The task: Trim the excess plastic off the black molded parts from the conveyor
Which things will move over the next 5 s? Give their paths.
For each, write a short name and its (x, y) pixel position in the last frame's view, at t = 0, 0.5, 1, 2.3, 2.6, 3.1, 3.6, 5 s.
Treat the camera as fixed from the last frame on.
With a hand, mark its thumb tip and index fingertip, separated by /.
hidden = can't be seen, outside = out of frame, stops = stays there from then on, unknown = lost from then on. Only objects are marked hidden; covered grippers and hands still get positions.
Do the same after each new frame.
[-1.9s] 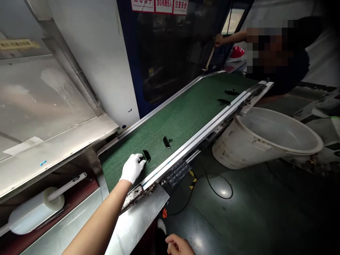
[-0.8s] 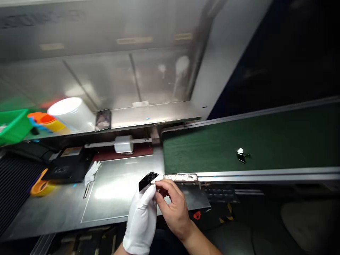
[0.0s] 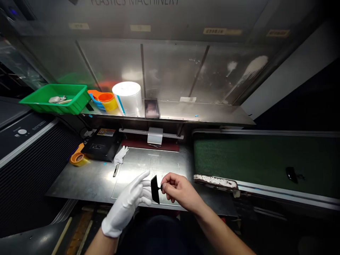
black molded plastic part: (155, 189) (158, 196) (163, 202) (166, 210) (170, 241) (165, 204) (161, 198) (167, 211)
left hand: (148, 183)/(150, 173) (153, 185)/(166, 190) (160, 196)/(171, 193) (170, 217)/(171, 206) (170, 249)/(174, 232) (157, 213)/(169, 193) (152, 188)/(170, 187) (171, 208)/(175, 195)
right hand: (162, 186)/(162, 186) (165, 192)/(166, 194) (170, 196)/(171, 204) (171, 207)/(170, 208) (178, 226)/(173, 228) (175, 209)/(170, 205) (174, 202)/(169, 196) (172, 207)/(173, 208)

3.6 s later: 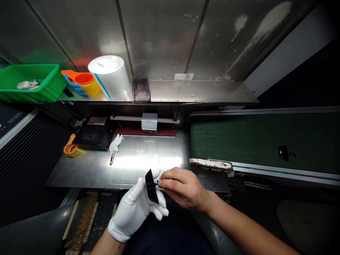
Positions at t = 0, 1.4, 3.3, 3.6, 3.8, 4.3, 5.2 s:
black molded plastic part: (151, 187) (157, 199) hidden hidden (128, 191) (103, 170) (148, 179)
left hand: (142, 177)/(162, 175) (160, 198)/(167, 183) unknown
right hand: (165, 189)/(159, 185) (162, 194)/(164, 195) (268, 213)/(263, 219) (184, 209)/(182, 212) (161, 201)/(160, 205) (110, 165)/(114, 167) (160, 175)/(158, 184)

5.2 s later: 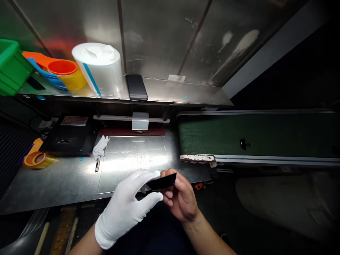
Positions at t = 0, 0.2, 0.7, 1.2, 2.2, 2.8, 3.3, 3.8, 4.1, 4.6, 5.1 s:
black molded plastic part: (160, 183) (171, 187) (165, 176) (144, 182) (60, 191) (146, 169) (157, 180) (151, 195) (141, 179) (151, 179) (148, 174)
cream-handled utility knife: (97, 165) (97, 165) (97, 165) (97, 165) (117, 178) (165, 171) (164, 178) (151, 185) (165, 158) (170, 157) (169, 160)
left hand: (158, 192)/(163, 174) (168, 195)/(171, 183) (163, 185)/(156, 163) (145, 177)/(148, 178) (56, 184)/(65, 177) (143, 167)/(144, 157) (144, 168)/(158, 162) (150, 179)/(160, 187) (138, 178)/(140, 157) (152, 175)/(153, 158) (149, 166)/(153, 160)
right hand: (173, 177)/(171, 186) (186, 180)/(182, 188) (173, 177)/(173, 181) (147, 193)/(146, 193) (114, 179)/(113, 181) (156, 174)/(155, 169) (167, 177)/(165, 176) (158, 183)/(153, 176) (169, 165)/(160, 160) (173, 161)/(166, 165) (172, 164)/(168, 167)

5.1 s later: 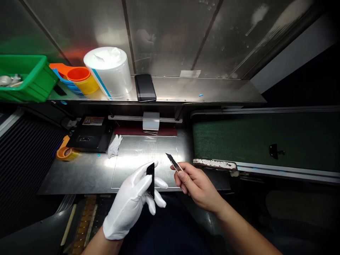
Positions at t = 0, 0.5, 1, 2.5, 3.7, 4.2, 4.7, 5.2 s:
black molded plastic part: (150, 181) (155, 184) (158, 183) (144, 180) (149, 179) (148, 181) (147, 183) (148, 184)
cream-handled utility knife: (176, 166) (172, 163) (171, 166) (160, 174) (164, 175) (163, 179) (164, 187) (166, 169)
left hand: (152, 173)/(158, 166) (155, 180)/(156, 167) (159, 183)/(161, 169) (145, 170)/(139, 192) (150, 170)/(144, 190) (149, 173)/(142, 193) (148, 175)/(143, 195) (149, 177)/(142, 198)
right hand: (178, 173)/(174, 175) (166, 170)/(165, 170) (164, 170)/(168, 176) (168, 180)/(154, 168) (172, 179)/(157, 171) (172, 183)/(156, 174) (172, 192)/(158, 183) (171, 175)/(161, 164)

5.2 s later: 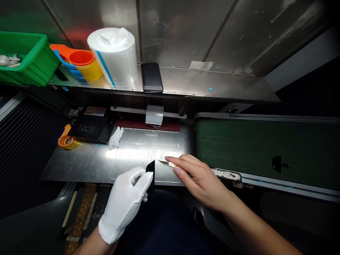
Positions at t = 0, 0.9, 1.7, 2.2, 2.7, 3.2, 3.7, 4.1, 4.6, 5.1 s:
black molded plastic part: (151, 178) (154, 177) (156, 189) (149, 193) (143, 196) (145, 195) (140, 196) (132, 180) (131, 174) (131, 175)
cream-handled utility knife: (172, 164) (165, 169) (169, 179) (165, 172) (159, 172) (160, 170) (167, 163) (166, 174) (159, 182) (157, 184)
left hand: (153, 170)/(144, 191) (155, 169)/(148, 184) (156, 187)/(168, 185) (148, 191)/(159, 189) (146, 194)/(154, 192) (149, 192)/(156, 193) (138, 190)/(154, 191) (132, 180)/(141, 172) (129, 172)/(138, 167) (131, 175)/(137, 168)
right hand: (176, 170)/(166, 159) (156, 206)/(156, 155) (159, 224)/(154, 165) (174, 176)/(160, 165) (167, 174)/(155, 165) (168, 172)/(157, 163) (172, 166)/(162, 160) (172, 177)/(159, 169) (168, 186)/(154, 175) (166, 187)/(151, 177)

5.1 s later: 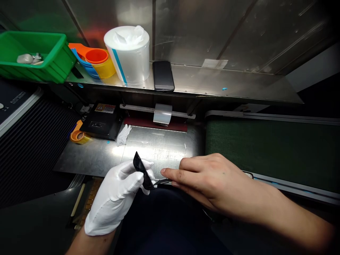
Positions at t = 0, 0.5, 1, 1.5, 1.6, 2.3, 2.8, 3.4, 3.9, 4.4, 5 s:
black molded plastic part: (143, 171) (139, 174) (134, 183) (121, 199) (120, 201) (124, 201) (123, 203) (111, 206) (111, 203) (103, 189) (101, 191)
cream-handled utility knife: (169, 181) (172, 177) (169, 178) (162, 182) (161, 184) (159, 178) (157, 180) (150, 180) (150, 178) (155, 178) (158, 169)
left hand: (144, 171)/(149, 164) (144, 178)/(143, 163) (140, 189)/(136, 169) (134, 205)/(131, 180) (134, 210)/(132, 182) (135, 208)/(133, 184) (133, 207)/(132, 185) (123, 210)/(122, 188) (125, 207)/(121, 186) (107, 191)/(108, 172) (106, 197)/(107, 176)
right hand: (178, 185)/(163, 174) (184, 181)/(166, 172) (184, 181)/(164, 173) (178, 186)/(158, 175) (177, 186)/(157, 177) (175, 182)/(155, 171) (174, 183)/(154, 172) (165, 183)/(146, 173) (164, 180)/(145, 171) (166, 186)/(149, 171) (161, 177)/(151, 160)

